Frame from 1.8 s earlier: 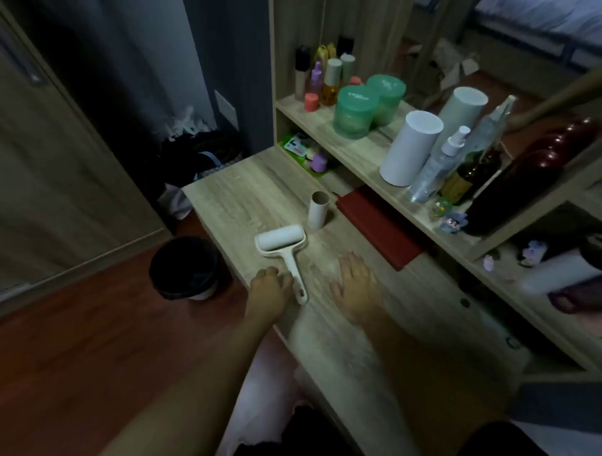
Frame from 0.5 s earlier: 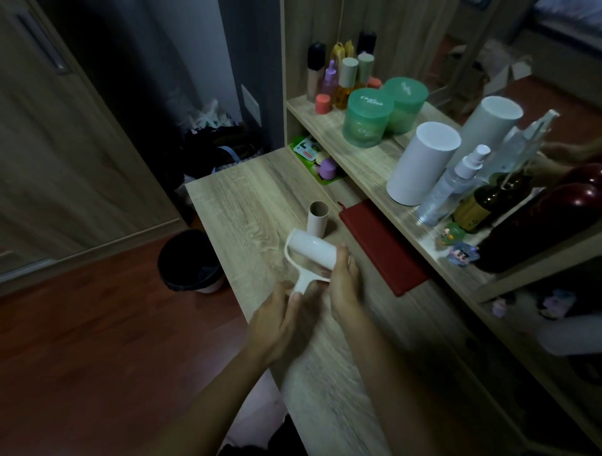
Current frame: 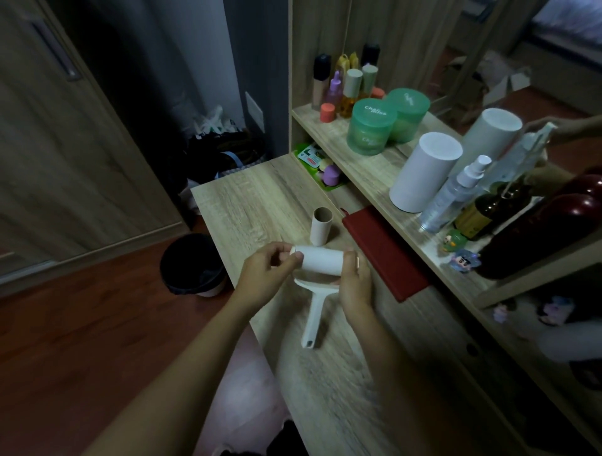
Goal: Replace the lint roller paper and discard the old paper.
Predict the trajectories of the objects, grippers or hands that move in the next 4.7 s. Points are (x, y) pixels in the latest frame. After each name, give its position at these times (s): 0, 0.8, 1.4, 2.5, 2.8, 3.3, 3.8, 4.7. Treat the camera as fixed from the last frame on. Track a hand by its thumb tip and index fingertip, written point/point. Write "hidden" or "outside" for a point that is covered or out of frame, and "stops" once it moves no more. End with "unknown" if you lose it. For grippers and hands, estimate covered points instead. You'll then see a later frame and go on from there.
white lint roller handle: (318, 296) (324, 305) (325, 314) (338, 324) (331, 329) stops
white lint paper roll: (320, 260) (322, 265) (327, 271) (312, 282) (298, 273) (299, 272) (301, 264) (279, 264)
round white end cap: hidden hidden hidden (342, 280) hidden hidden hidden (322, 274)
left hand: (301, 255)/(297, 252) (320, 272)/(291, 263) (323, 270)/(317, 248) (300, 280)/(286, 269) (287, 272)/(273, 264) (287, 271)/(270, 259) (288, 263)/(276, 250) (269, 262)/(251, 246)
right hand: (349, 252)/(342, 247) (352, 251)/(342, 247) (355, 258)/(346, 261) (346, 285)/(337, 275) (345, 293)/(341, 283) (345, 296)/(342, 287) (358, 267)/(358, 254) (321, 270)/(323, 262)

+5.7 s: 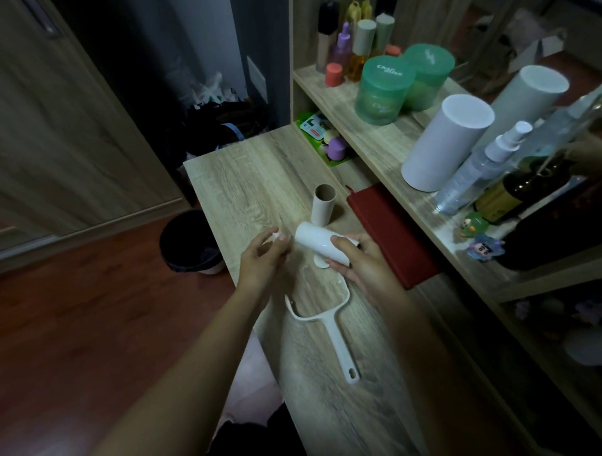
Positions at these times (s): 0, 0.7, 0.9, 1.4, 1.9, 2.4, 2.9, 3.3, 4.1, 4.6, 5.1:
white lint paper roll: (325, 243) (347, 242) (321, 238) (188, 214) (183, 215) (213, 244) (202, 255) stops
round white end cap: (277, 237) (290, 270) (287, 271) (287, 271) (287, 271) (287, 271) (287, 271) (287, 271) (287, 271) (287, 271) (295, 273)
left hand: (290, 240)/(283, 231) (298, 285)/(295, 254) (269, 261)/(263, 235) (111, 213)/(111, 197) (133, 196)/(130, 190) (165, 235)/(155, 229) (156, 232)/(143, 225) (100, 175)/(87, 165) (97, 252)/(104, 235) (250, 273)/(252, 258) (299, 277)/(301, 258)
right hand: (332, 239)/(337, 239) (334, 242)/(334, 236) (293, 242)/(299, 234) (116, 212)/(134, 205) (139, 202)/(155, 195) (186, 236)/(198, 233) (178, 227)/(197, 221) (127, 172)/(154, 166) (138, 259)/(177, 233) (313, 253)/(338, 240) (309, 224)/(326, 200)

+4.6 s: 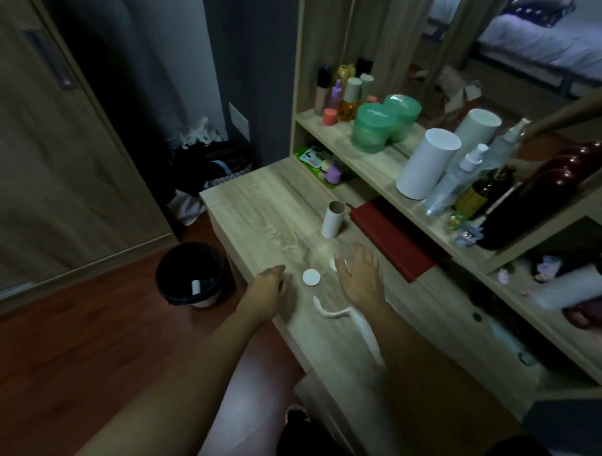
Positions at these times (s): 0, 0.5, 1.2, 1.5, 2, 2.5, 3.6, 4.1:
white lint paper roll: (333, 219) (335, 219) (337, 226) (335, 225) (332, 214) (309, 209) (298, 217) (297, 210)
round white end cap: (334, 264) (334, 264) (334, 264) (334, 264) (334, 264) (339, 262) (322, 217) (318, 210)
round white end cap: (311, 276) (317, 278) (317, 222) (319, 224) (315, 210) (282, 211) (268, 221) (270, 213)
left hand: (287, 277)/(285, 265) (323, 280)/(320, 265) (323, 226)/(317, 210) (325, 227)/(318, 212) (319, 214)/(312, 200) (292, 210)/(283, 203) (269, 216)/(273, 216) (270, 207)/(273, 208)
right hand: (339, 255)/(355, 243) (325, 235)/(335, 215) (343, 238)/(337, 213) (339, 236)/(333, 212) (328, 230)/(325, 206) (335, 261)/(332, 232) (319, 227)/(323, 199) (317, 214)/(320, 195)

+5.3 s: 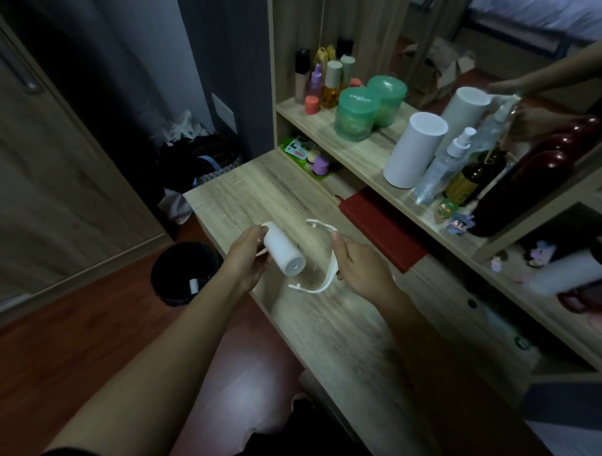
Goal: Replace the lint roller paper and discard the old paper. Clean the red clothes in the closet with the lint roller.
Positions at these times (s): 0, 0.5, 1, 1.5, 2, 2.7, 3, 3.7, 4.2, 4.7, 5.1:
white lint roller handle: (333, 266) (330, 266) (329, 268) (316, 265) (311, 254) (309, 253) (317, 253) (284, 224) (95, 205) (26, 90) (15, 41)
white lint paper roll: (283, 249) (294, 259) (291, 257) (288, 236) (288, 227) (287, 224) (292, 229) (261, 196) (81, 170) (18, 70) (12, 27)
round white end cap: (294, 267) (300, 287) (294, 288) hidden hidden hidden hidden hidden hidden hidden hidden
left hand: (268, 229)/(271, 228) (283, 234)/(291, 228) (284, 230)/(286, 227) (306, 246)/(286, 216) (304, 240)/(279, 206) (292, 231)/(278, 188) (295, 229)/(280, 185) (214, 205)/(212, 185) outside outside outside
right hand: (334, 232)/(332, 254) (324, 232)/(328, 258) (324, 233)/(328, 259) (324, 223)/(324, 241) (318, 218)/(312, 234) (317, 245)/(314, 270) (326, 246)/(329, 275) (293, 214)/(290, 245) (101, 212)/(118, 218) (31, 97)/(48, 108) (22, 52)/(40, 62)

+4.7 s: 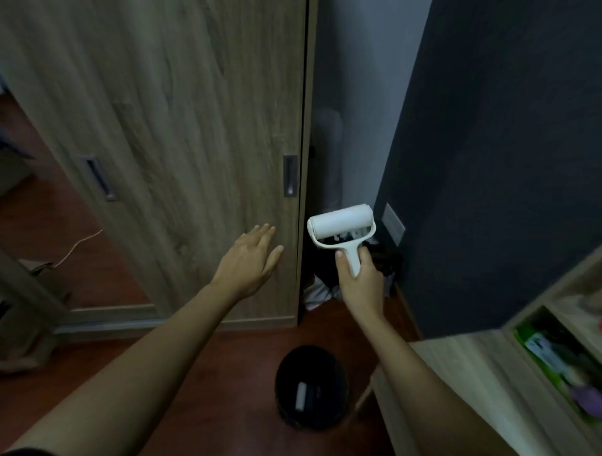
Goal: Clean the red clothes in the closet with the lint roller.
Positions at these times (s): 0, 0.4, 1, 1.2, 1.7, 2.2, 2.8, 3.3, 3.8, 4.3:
white lint roller handle: (350, 248) (332, 188) (328, 173) (319, 171) (271, 167) (212, 153) (162, 143) (182, 130) (208, 94) (145, 103)
white lint paper roll: (341, 221) (327, 168) (327, 155) (317, 152) (267, 148) (207, 133) (156, 122) (177, 110) (201, 76) (128, 86)
wooden sliding wardrobe door: (193, 160) (193, 160) (244, 147) (235, 149) (160, 160) (80, 152) (7, 137) outside stops
red polo shirt: hidden hidden hidden hidden hidden (176, 111) (176, 111) (176, 111) (175, 101) (135, 109)
left hand: (280, 243)/(270, 221) (283, 197)/(278, 189) (282, 185)/(279, 186) (276, 184)/(272, 186) (225, 184)/(228, 181) (150, 188)/(157, 183) (95, 185)/(103, 181) (122, 103)/(119, 89) (151, 102)/(149, 111) (37, 68)/(26, 83)
right hand: (341, 247)/(343, 253) (326, 188)/(330, 195) (319, 172)/(325, 181) (309, 170)/(315, 180) (263, 167)/(267, 177) (203, 155)/(207, 164) (152, 143)/(160, 152) (174, 129)/(180, 139) (201, 95)/(205, 101) (143, 107)/(141, 108)

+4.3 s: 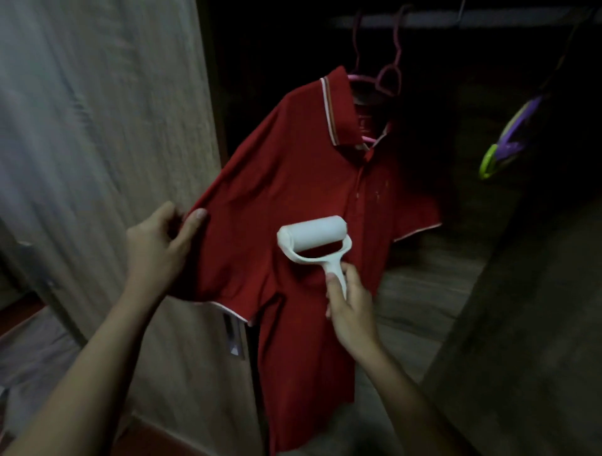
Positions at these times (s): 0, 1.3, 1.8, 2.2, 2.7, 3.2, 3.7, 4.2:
white lint roller handle: (332, 262) (300, 186) (314, 183) (317, 184) (311, 260) (312, 291) (303, 304) (310, 266)
white lint paper roll: (314, 233) (281, 156) (297, 155) (299, 157) (298, 243) (301, 275) (291, 288) (297, 252)
red polo shirt: (306, 249) (280, 230) (283, 231) (281, 223) (288, 212) (295, 209) (293, 207) (292, 203)
left hand: (203, 209)/(180, 237) (191, 197)/(185, 228) (191, 195)/(188, 223) (192, 196)/(184, 225) stops
right hand: (329, 270)/(323, 268) (291, 207)/(292, 214) (310, 196)/(305, 209) (315, 194)/(308, 209) (313, 256)/(311, 265) (309, 291)/(310, 302) (299, 311)/(298, 323) (309, 273)/(311, 284)

